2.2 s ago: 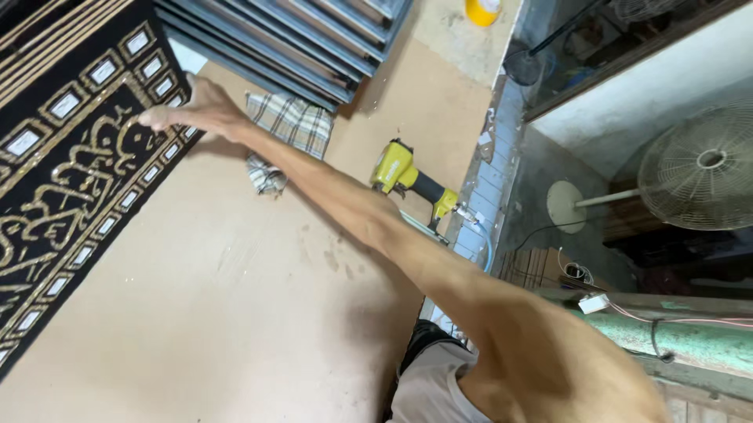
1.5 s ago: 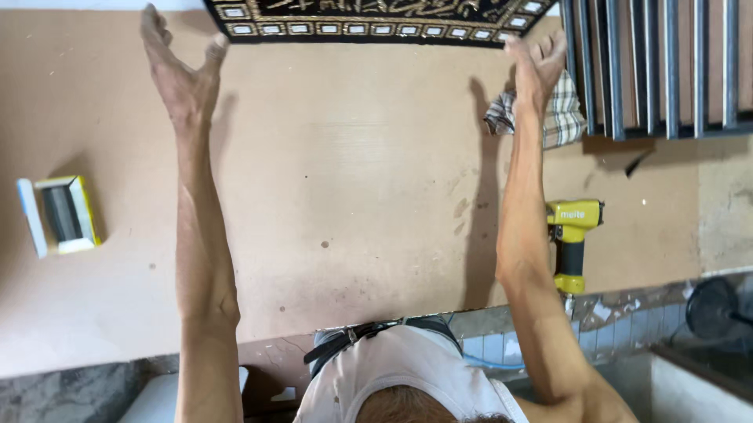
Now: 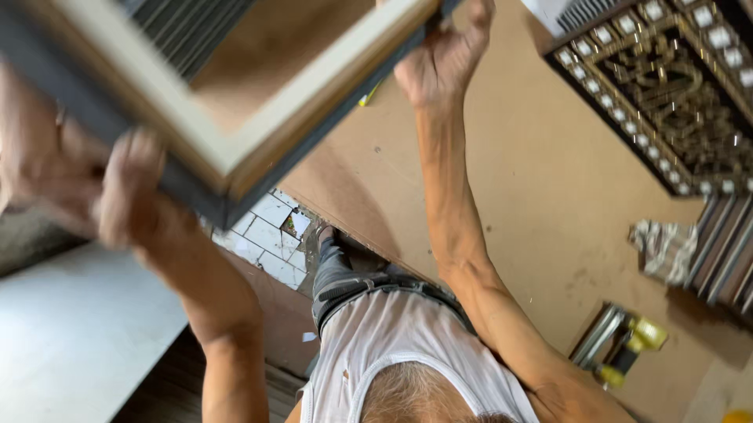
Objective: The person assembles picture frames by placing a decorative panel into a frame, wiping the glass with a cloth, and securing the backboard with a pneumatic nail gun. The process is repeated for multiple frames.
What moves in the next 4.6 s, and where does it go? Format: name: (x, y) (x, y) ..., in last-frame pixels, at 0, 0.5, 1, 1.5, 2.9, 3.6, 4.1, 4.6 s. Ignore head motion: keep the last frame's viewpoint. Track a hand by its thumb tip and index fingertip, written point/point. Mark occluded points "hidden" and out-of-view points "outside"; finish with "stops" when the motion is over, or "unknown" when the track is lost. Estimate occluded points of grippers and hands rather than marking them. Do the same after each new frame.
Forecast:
grey picture frame with glass: (247, 59) (449, 207) (448, 203) (455, 206) (481, 235) hidden hidden hidden
plaid cloth: (665, 249) (645, 256) (624, 264) (603, 271) (466, 191) (420, 179) (445, 230) (536, 256)
left hand: (130, 123)/(75, 56) (359, 194)/(376, 169) (344, 169)/(341, 159) (392, 148)/(382, 136) (416, 116)/(427, 113) unknown
right hand: (496, 25)/outside (502, 293)/(508, 279) unknown

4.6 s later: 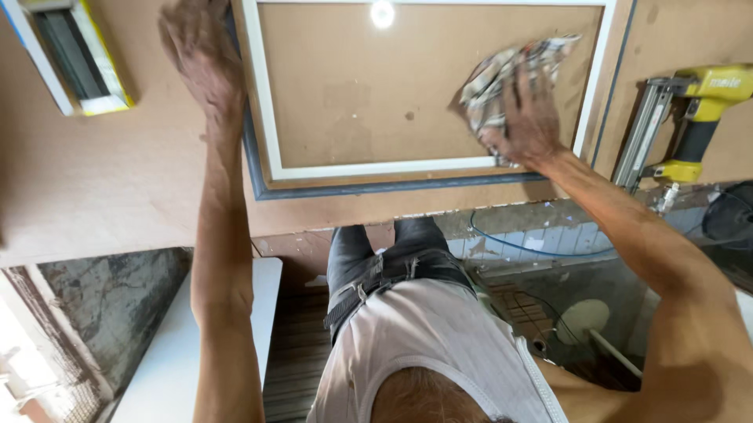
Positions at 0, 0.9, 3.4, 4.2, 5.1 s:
grey picture frame with glass: hidden (388, 83) (414, 100) (414, 100) (388, 107)
calligraphy panel with brown backboard: hidden hidden outside (435, 22) (401, 114)
plaid cloth: (508, 88) (504, 132) outside outside hidden
right hand: (468, 131)/(483, 65) (477, 133)/(528, 125) outside (609, 58)/(649, 9) (561, 119)/(602, 79)

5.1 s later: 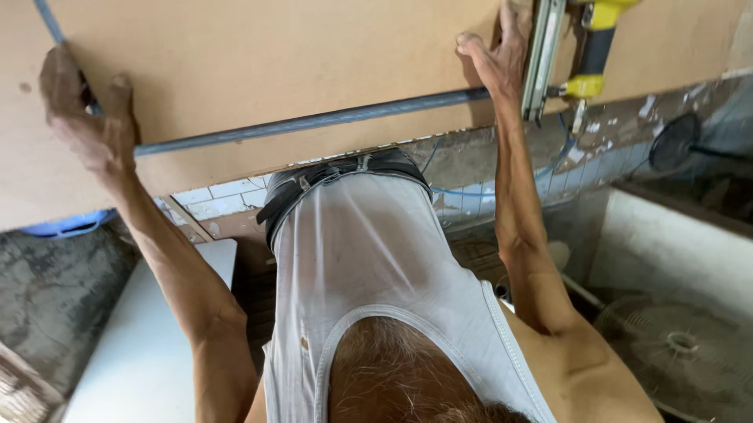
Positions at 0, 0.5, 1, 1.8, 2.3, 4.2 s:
grey picture frame with glass: (288, 47) (274, 58) (284, 32) (281, 11) (286, 9) outside
calligraphy panel with brown backboard: (288, 47) (277, 59) (284, 31) (280, 8) (282, 9) (281, 2)
right hand: (465, 43)/outside (465, 97)/(494, 52) (476, 86)/(500, 28) outside outside (472, 93)/(494, 55)

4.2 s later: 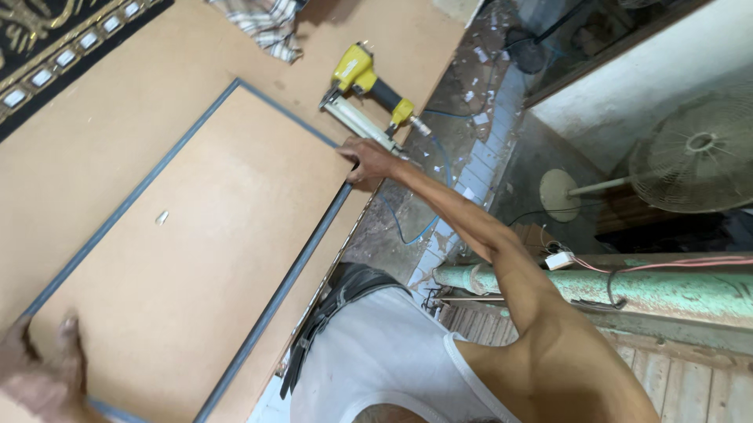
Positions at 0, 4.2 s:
grey picture frame with glass: (194, 253) (208, 273)
calligraphy panel with brown backboard: (194, 253) (214, 273)
yellow pneumatic nail gun: (367, 94) (323, 102)
right hand: (346, 179)/(335, 151) (339, 122)/(319, 115)

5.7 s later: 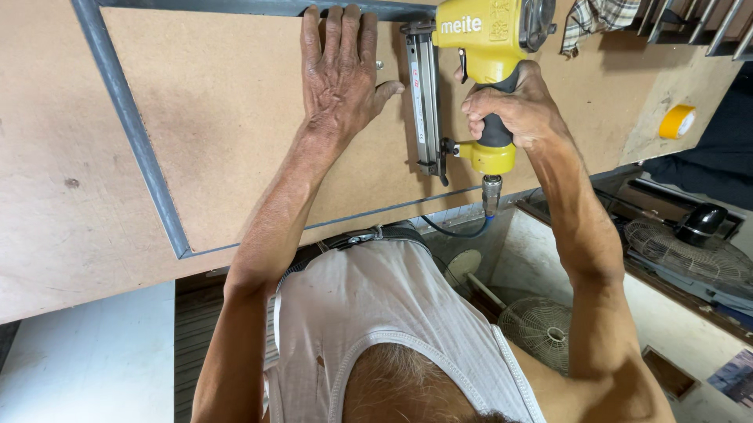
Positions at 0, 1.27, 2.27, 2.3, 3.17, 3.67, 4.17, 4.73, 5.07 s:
yellow pneumatic nail gun: (485, 71) (472, 97) (351, 39) (352, 39) (299, 67) (294, 58) (307, 130) (308, 177) (298, 181)
left hand: (400, 88)/(365, 12) (220, 62)/outside (290, 66)/outside (289, 66)/outside (262, 112)/(207, 73) (266, 107)/(218, 70) (270, 175)/(225, 142) (267, 191)/(227, 169) (265, 190)/(228, 169)
right hand: (470, 107)/(462, 78) (460, 147)/(452, 114) (352, 99)/(341, 65) (352, 98)/(341, 65) (313, 119)/(290, 83) (310, 117)/(292, 82) (328, 184)/(306, 152) (322, 228)/(307, 192) (315, 230)/(300, 197)

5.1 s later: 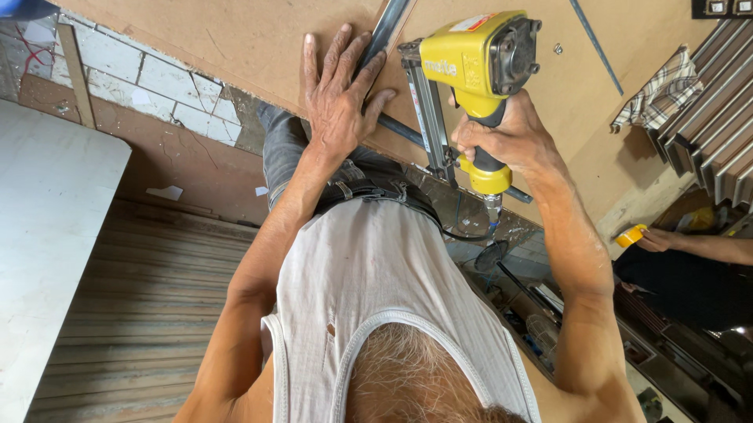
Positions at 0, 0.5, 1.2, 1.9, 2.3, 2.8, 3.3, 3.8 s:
yellow pneumatic nail gun: (476, 82) (474, 148) (467, 165) (496, 213) (497, 216) (531, 238) (531, 237) (567, 208)
left hand: (392, 92)/(379, 53) (387, 116)/(398, 82) (366, 110)/(391, 93) (432, 154)/(448, 147) (430, 158)/(446, 147) (474, 174)/(492, 164) (474, 179)/(490, 168) (472, 183)/(491, 160)
right hand: (460, 134)/(455, 103) (461, 189)/(456, 159) (449, 200)/(450, 172) (476, 239)/(480, 215) (478, 242)/(481, 222) (512, 258)/(515, 238) (512, 260)/(515, 240) (559, 216)/(560, 206)

